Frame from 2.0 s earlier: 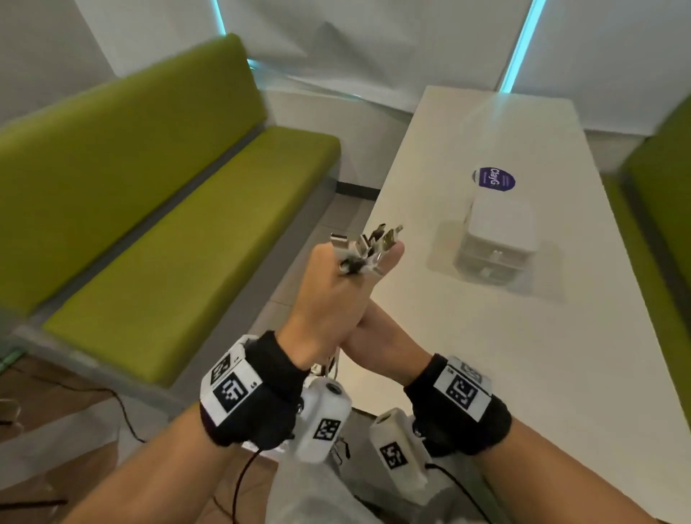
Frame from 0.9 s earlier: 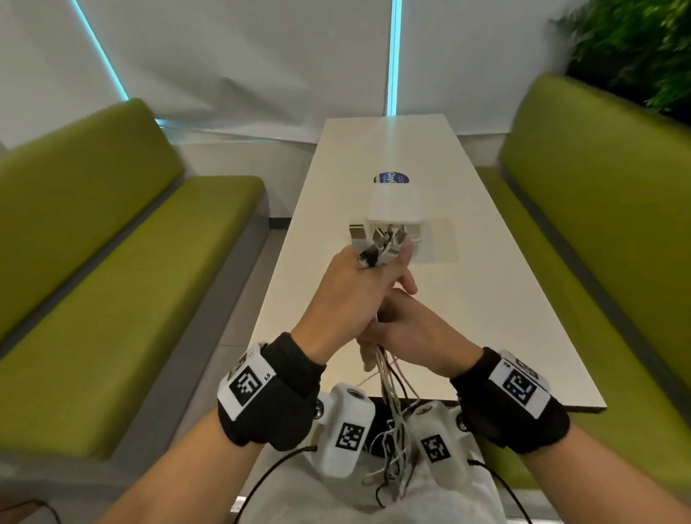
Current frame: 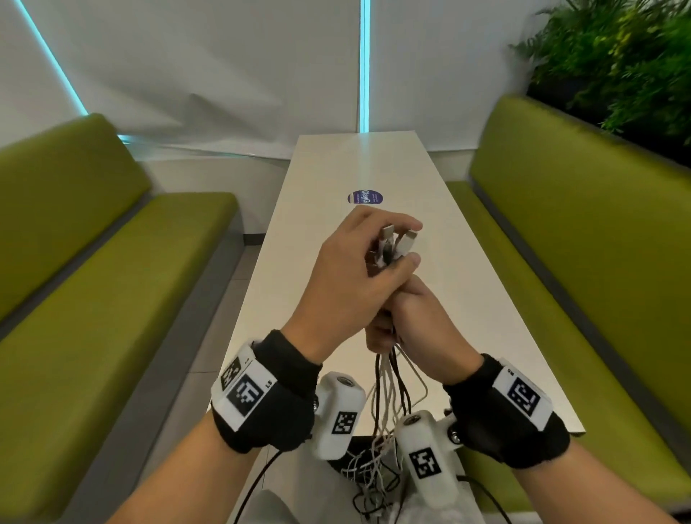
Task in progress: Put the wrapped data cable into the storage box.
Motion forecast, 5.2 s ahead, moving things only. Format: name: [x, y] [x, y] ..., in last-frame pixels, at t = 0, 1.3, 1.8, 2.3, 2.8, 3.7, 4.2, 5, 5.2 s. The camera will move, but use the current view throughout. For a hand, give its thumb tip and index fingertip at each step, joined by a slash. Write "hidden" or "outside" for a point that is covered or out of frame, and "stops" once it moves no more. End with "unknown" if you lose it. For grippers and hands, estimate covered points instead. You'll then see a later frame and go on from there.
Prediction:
bundle of black and white data cables: [389, 367] [371, 345] [372, 308] [369, 311] [384, 277] [393, 305] [393, 324] [389, 299] [387, 303]
left hand: [414, 256]/[418, 221] [407, 243]/[412, 258] [357, 277]/[385, 260] [376, 360]/[349, 380] [404, 280]/[404, 293] [381, 307]/[361, 345] [381, 327]/[346, 352] [388, 327]/[384, 325] [384, 331]/[364, 326]
right hand: [376, 297]/[369, 300] [359, 277]/[362, 296] [346, 214]/[390, 233] [348, 205]/[388, 230] [371, 187]/[402, 219] [401, 205]/[442, 240] [370, 250]/[394, 284] [364, 299]/[393, 335] [371, 308]/[400, 333]

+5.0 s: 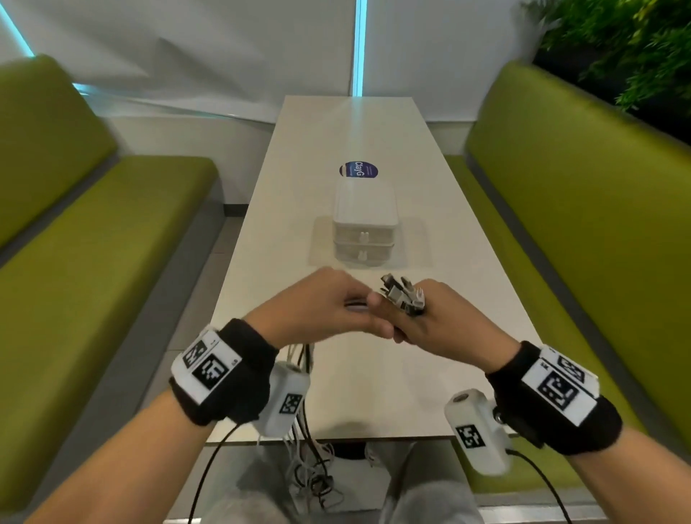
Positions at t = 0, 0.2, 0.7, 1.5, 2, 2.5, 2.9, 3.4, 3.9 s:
bundle of black and white data cables: [397, 298] [393, 301] [407, 312] [399, 292] [388, 270] [406, 263] [403, 274] [404, 279] [405, 286]
left hand: [396, 332]/[390, 328] [390, 334]/[366, 328] [387, 320]/[373, 332] [388, 324]/[363, 323] [351, 266]/[368, 311] [395, 259]/[388, 304] [414, 301]/[390, 330] [386, 297]/[378, 283] [405, 314]/[372, 302]
right hand: [370, 299]/[400, 339] [376, 307]/[406, 335] [386, 316]/[395, 357] [380, 301]/[389, 333] [368, 273]/[394, 302] [379, 231]/[370, 273] [361, 272]/[376, 299] [381, 248]/[381, 269] [376, 236]/[399, 269]

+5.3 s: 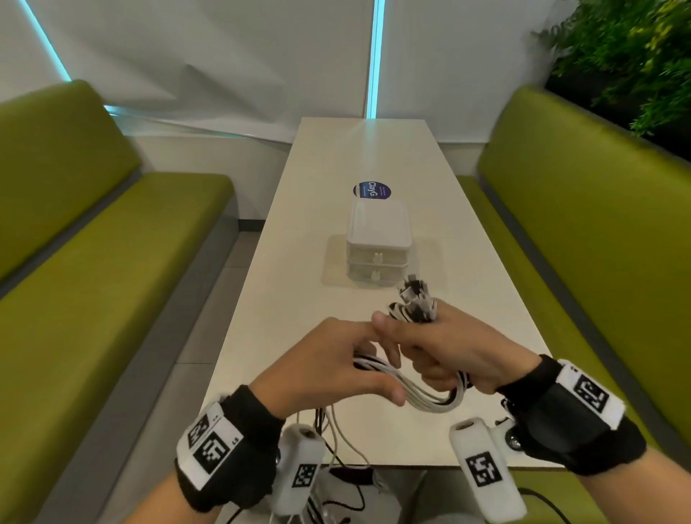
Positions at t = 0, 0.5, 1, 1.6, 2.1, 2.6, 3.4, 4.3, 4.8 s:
bundle of black and white data cables: [415, 351] [418, 347] [401, 321] [428, 307] [436, 291] [440, 290] [432, 277] [421, 288] [434, 305]
left hand: [408, 399]/[396, 371] [390, 337]/[381, 359] [391, 304]/[372, 332] [379, 292]/[387, 326] [406, 376]/[402, 366] [407, 304]/[407, 337] [439, 310]/[424, 297] [422, 322]/[398, 306] [415, 366]/[381, 388]
right hand: [374, 317]/[408, 347] [377, 313]/[410, 345] [372, 346]/[376, 340] [381, 309]/[402, 332] [394, 280]/[403, 300] [396, 261]/[428, 291] [391, 259]/[401, 294] [394, 250]/[401, 269] [422, 232]/[438, 269]

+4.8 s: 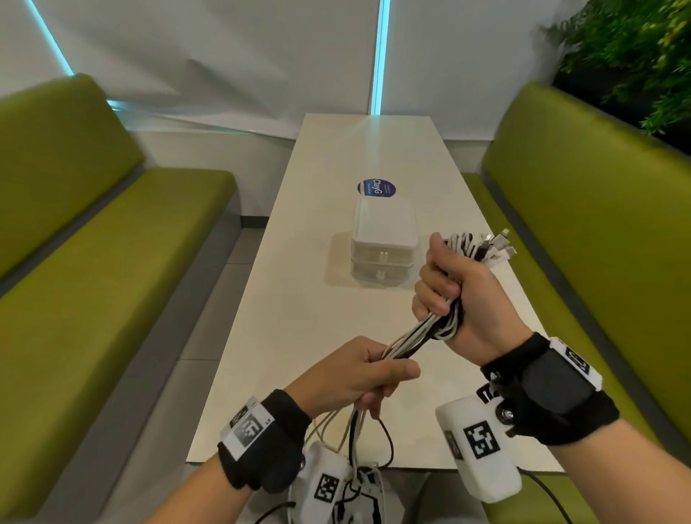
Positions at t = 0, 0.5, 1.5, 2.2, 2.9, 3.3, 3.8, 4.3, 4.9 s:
bundle of black and white data cables: [445, 308] [448, 318] [408, 324] [421, 337] [417, 323] [424, 289] [423, 298] [425, 288] [434, 297]
left hand: [424, 370]/[389, 392] [384, 402]/[355, 414] [399, 307]/[385, 331] [402, 334]/[386, 344] [396, 321]/[381, 330] [379, 291]/[372, 332] [385, 291]/[400, 322] [411, 300]/[415, 308] [429, 339]/[433, 319]
right hand: [433, 233]/[449, 271] [436, 248]/[441, 278] [366, 333]/[368, 322] [386, 358]/[392, 351] [382, 344]/[396, 348] [413, 299]/[420, 307] [389, 280]/[393, 302] [384, 273]/[394, 296] [406, 262]/[420, 274]

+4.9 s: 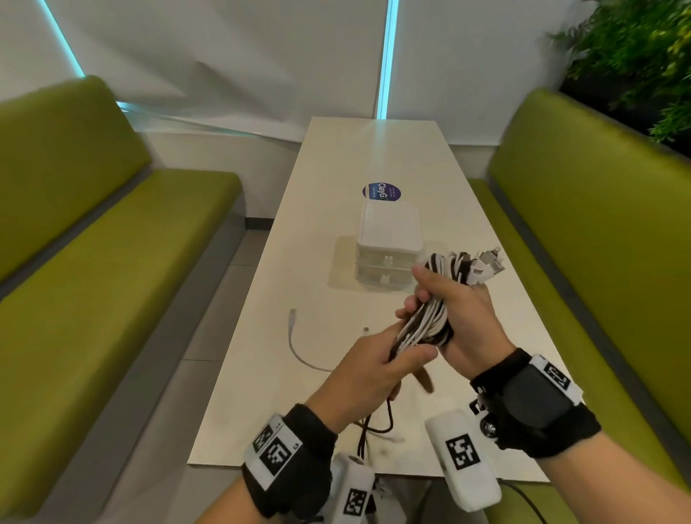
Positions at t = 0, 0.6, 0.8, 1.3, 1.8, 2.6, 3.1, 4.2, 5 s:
bundle of black and white data cables: [439, 303] [449, 276] [444, 270] [452, 279] [458, 284] [426, 311] [412, 310] [441, 294] [398, 334]
left hand: [434, 345]/[438, 325] [331, 277]/[327, 288] [322, 226]/[317, 235] [392, 346]/[379, 243] [441, 337]/[444, 307] [380, 315]/[358, 337] [389, 290]/[374, 319] [450, 364]/[393, 255] [391, 359]/[385, 366]
right hand: [412, 267]/[426, 279] [424, 250]/[447, 258] [417, 246]/[439, 256] [427, 264]/[438, 273] [424, 266]/[446, 273] [395, 313]/[414, 313] [374, 343]/[393, 306] [407, 293]/[413, 287] [372, 369]/[386, 334]

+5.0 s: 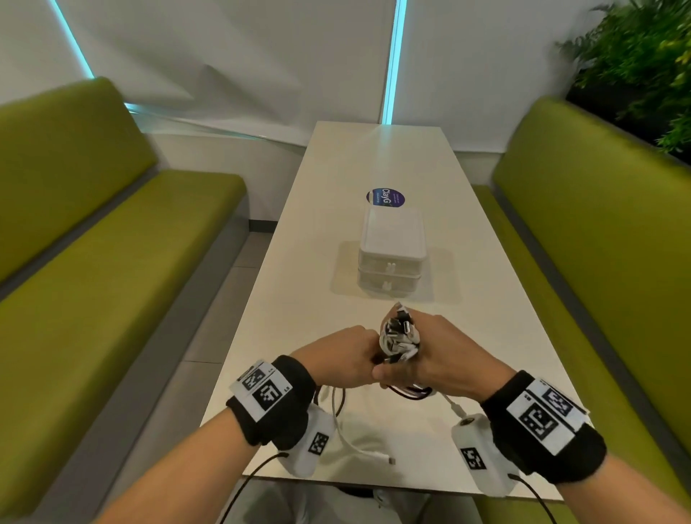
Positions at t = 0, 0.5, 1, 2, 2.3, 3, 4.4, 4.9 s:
bundle of black and white data cables: [399, 344] [393, 328] [391, 326] [438, 288] [420, 304] [425, 301] [443, 317] [415, 311]
left hand: [392, 369]/[386, 375] [389, 351]/[380, 350] [376, 342]/[389, 355] [383, 284]/[375, 316] [370, 269]/[379, 305] [426, 299]/[424, 344] [360, 355]/[357, 366] [381, 307]/[381, 316]
right hand: [373, 379]/[388, 344] [386, 373]/[375, 306] [379, 350]/[374, 312] [414, 287]/[417, 289] [392, 286]/[397, 289] [384, 290]/[393, 286] [414, 318]/[396, 269] [386, 325]/[385, 276]

